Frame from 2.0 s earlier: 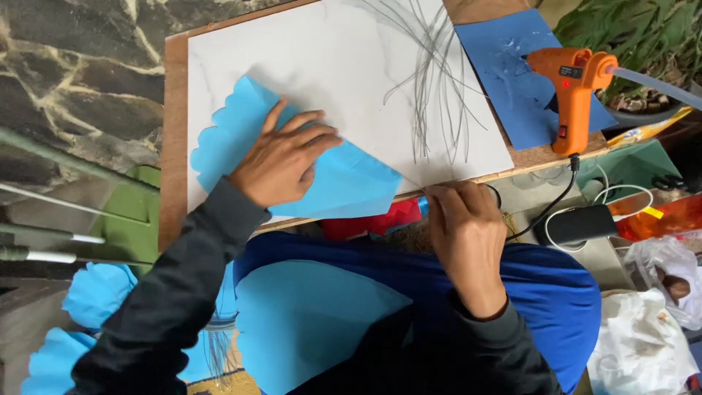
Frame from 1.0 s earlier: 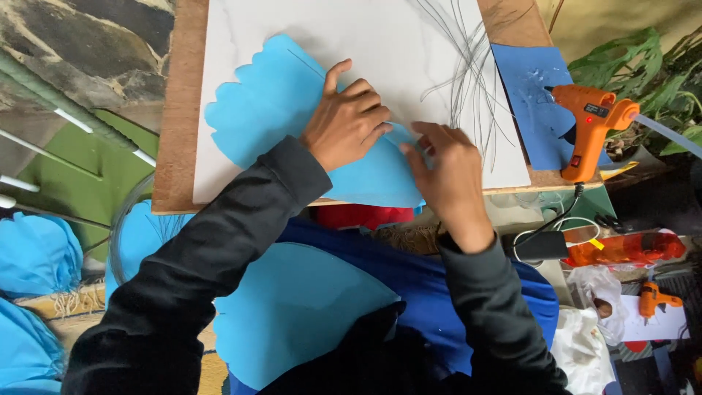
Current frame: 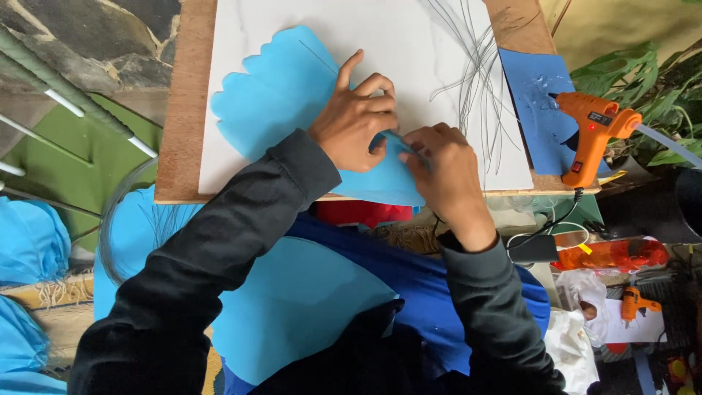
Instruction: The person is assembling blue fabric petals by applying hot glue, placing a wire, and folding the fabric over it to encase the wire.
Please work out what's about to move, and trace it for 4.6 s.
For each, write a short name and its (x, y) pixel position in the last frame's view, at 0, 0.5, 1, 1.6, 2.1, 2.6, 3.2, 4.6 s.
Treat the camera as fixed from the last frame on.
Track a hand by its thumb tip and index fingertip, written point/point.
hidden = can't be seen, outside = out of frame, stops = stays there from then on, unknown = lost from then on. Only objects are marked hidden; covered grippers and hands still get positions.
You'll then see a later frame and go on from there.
left hand: (380, 134)/(386, 130) (377, 146)/(382, 136) (375, 147)/(385, 140) (372, 145)/(385, 136) (372, 146)/(390, 141) (373, 142)/(386, 134) (373, 140)/(385, 133) (352, 123)/(380, 104)
right hand: (408, 162)/(406, 144) (412, 165)/(404, 135) (412, 169)/(409, 140) (413, 175)/(422, 153) (415, 180)/(428, 161) (415, 186)/(432, 168) (466, 203)/(461, 172) (455, 200)/(449, 173)

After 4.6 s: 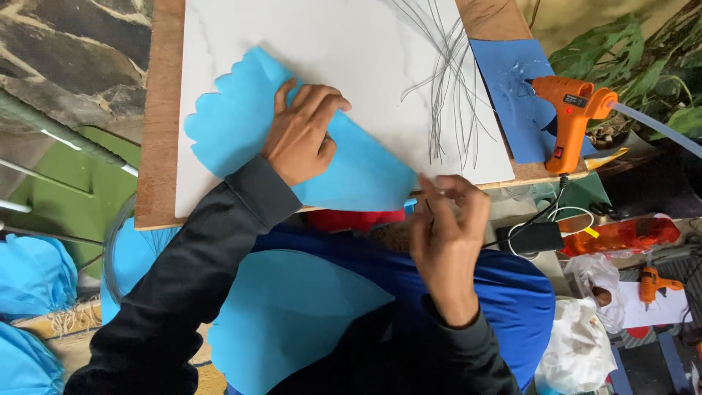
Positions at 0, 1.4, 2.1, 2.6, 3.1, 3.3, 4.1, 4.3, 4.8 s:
light blue scalloped fabric petal: (291, 140) (300, 159) (287, 168) (293, 162) (293, 163) (290, 162) (273, 184) (265, 187) (258, 183)
large orange hot glue gun: (573, 111) (573, 111) (573, 111) (571, 102) (586, 100) (603, 96) (334, 131) (305, 140) (261, 146)
thin metal wire: hidden (314, 97) (284, 111) (293, 107) (290, 107) (287, 109) (246, 130) (227, 143) (276, 102)
left hand: (321, 132)/(346, 111) (262, 101)/(269, 57) (205, 198)/(203, 166) (213, 196)/(214, 161) (217, 195)/(212, 161) (217, 193)/(215, 160) (216, 199)/(205, 171) (220, 201)/(207, 171) (216, 199)/(201, 169)
right hand: (426, 204)/(416, 177) (492, 265)/(503, 259) (594, 206)/(601, 193) (564, 136)/(584, 127) (565, 119)/(573, 128) (580, 114)/(579, 130) (328, 165)/(330, 164) (302, 174)/(303, 170) (262, 178)/(272, 172)

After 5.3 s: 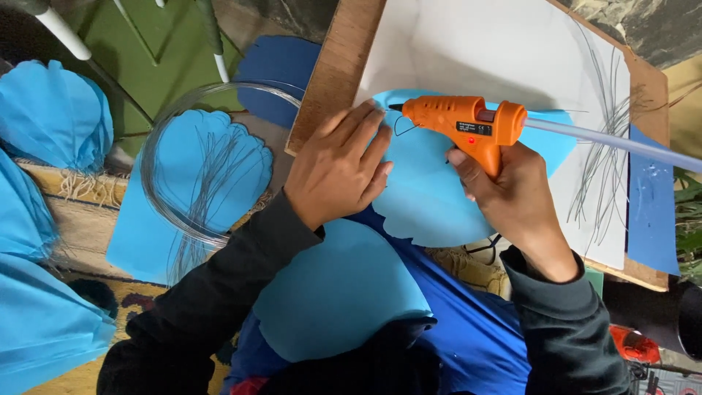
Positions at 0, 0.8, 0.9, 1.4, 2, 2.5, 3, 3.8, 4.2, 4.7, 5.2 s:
large orange hot glue gun: (469, 128) (463, 127) (462, 126) (464, 124) (471, 125) (475, 128) (481, 130) (489, 132) (491, 130) (496, 127) (505, 127)
thin metal wire: (543, 111) (540, 109) (540, 109) hidden hidden hidden hidden (406, 109) (463, 106) (537, 102) (425, 104)
left hand: (390, 159)/(385, 126) (389, 158)/(382, 135) (389, 158)/(382, 135) (387, 158)/(381, 138) (388, 160)/(380, 140) (387, 162)/(381, 140) (387, 161)/(382, 139) (382, 160)/(383, 128) (379, 112)/(389, 100) (381, 104)/(394, 85) (382, 104)/(396, 84)
right hand: (452, 159)/(462, 170) (453, 157)/(466, 168) (451, 157)/(466, 169) (452, 152)/(465, 160) (456, 152)/(468, 161) (457, 154)/(477, 170) (462, 153)/(479, 162) (474, 156)/(489, 160) (476, 154)/(494, 167) (479, 149)/(498, 158) (488, 152)/(504, 156)

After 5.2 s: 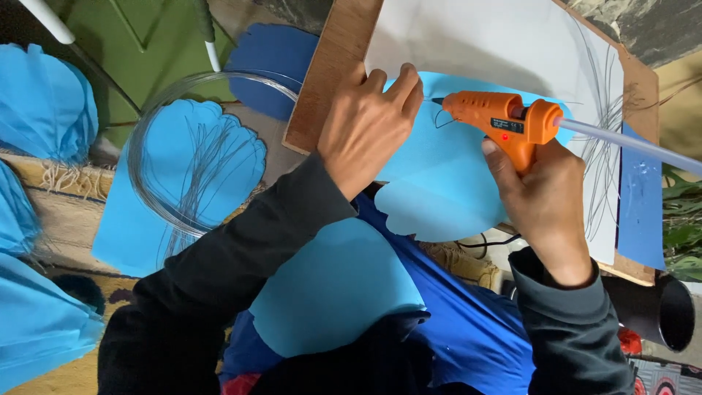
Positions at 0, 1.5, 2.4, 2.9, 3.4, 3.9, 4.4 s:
large orange hot glue gun: (503, 125) (524, 126) (537, 129) (546, 129) (545, 131) (546, 144) (556, 141)
thin metal wire: (430, 99) (447, 101) (461, 104) (468, 103) stops
right hand: (491, 149)/(506, 153) (517, 148)/(536, 139) (533, 150)/(552, 147) (542, 150)/(561, 144) (542, 151)/(562, 134) (537, 157)/(566, 147) (535, 153)/(548, 148)

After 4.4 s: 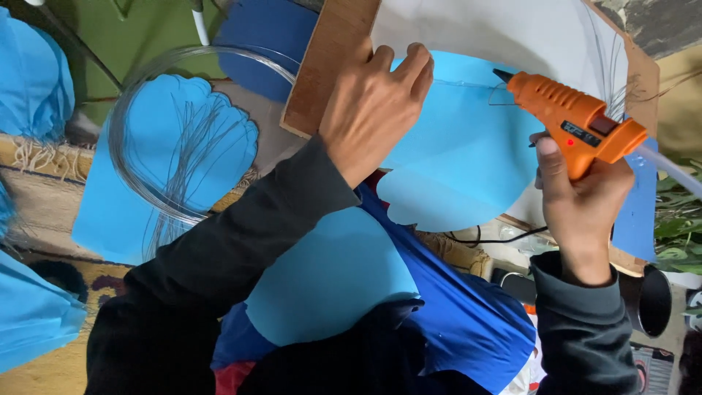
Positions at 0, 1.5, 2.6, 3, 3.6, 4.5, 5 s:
large orange hot glue gun: (573, 127) (695, 218) (667, 212) stops
thin metal wire: (483, 87) (497, 82) (490, 74) (488, 75) hidden hidden hidden
left hand: (391, 75)/(410, 56) (386, 76)/(427, 36) (398, 61)/(411, 68) (399, 70)/(402, 81) (460, 135)/(435, 84) (476, 116)/(452, 84) (462, 130)/(440, 96)
right hand: (545, 140)/(559, 136) (652, 228)/(680, 217) (507, 102)/(502, 79) (515, 105)/(502, 90) (494, 118)/(488, 86) (468, 124)/(464, 89) (479, 122)/(461, 92)

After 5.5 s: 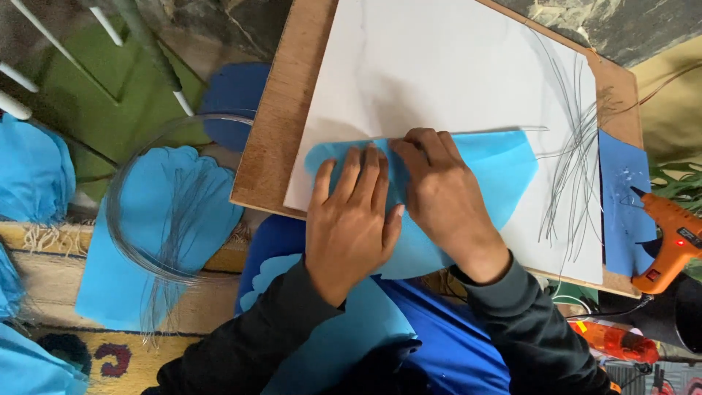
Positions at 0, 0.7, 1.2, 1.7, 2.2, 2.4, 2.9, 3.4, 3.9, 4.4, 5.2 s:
light blue scalloped fabric petal: (411, 197) (403, 200) (398, 201) (393, 201) (396, 200) (398, 198) (401, 197) (407, 201) stops
left hand: (402, 199)/(384, 156) (390, 196)/(358, 153) (381, 193)/(353, 155) (366, 204)/(344, 156) (361, 207)/(345, 160) (360, 207)/(343, 163) (358, 204)/(342, 161) (371, 191)/(351, 152) (389, 167)/(387, 148) (391, 167)/(394, 144) (390, 167)/(388, 143)
right hand: (426, 173)/(392, 146) (417, 183)/(383, 147) (422, 172)/(394, 135) (392, 177)/(348, 139) (383, 176)/(334, 140) (382, 176)/(336, 144) (383, 169)/(329, 138) (448, 160)/(427, 130) (422, 168)/(399, 141) (447, 170)/(427, 145) (474, 173)/(458, 145)

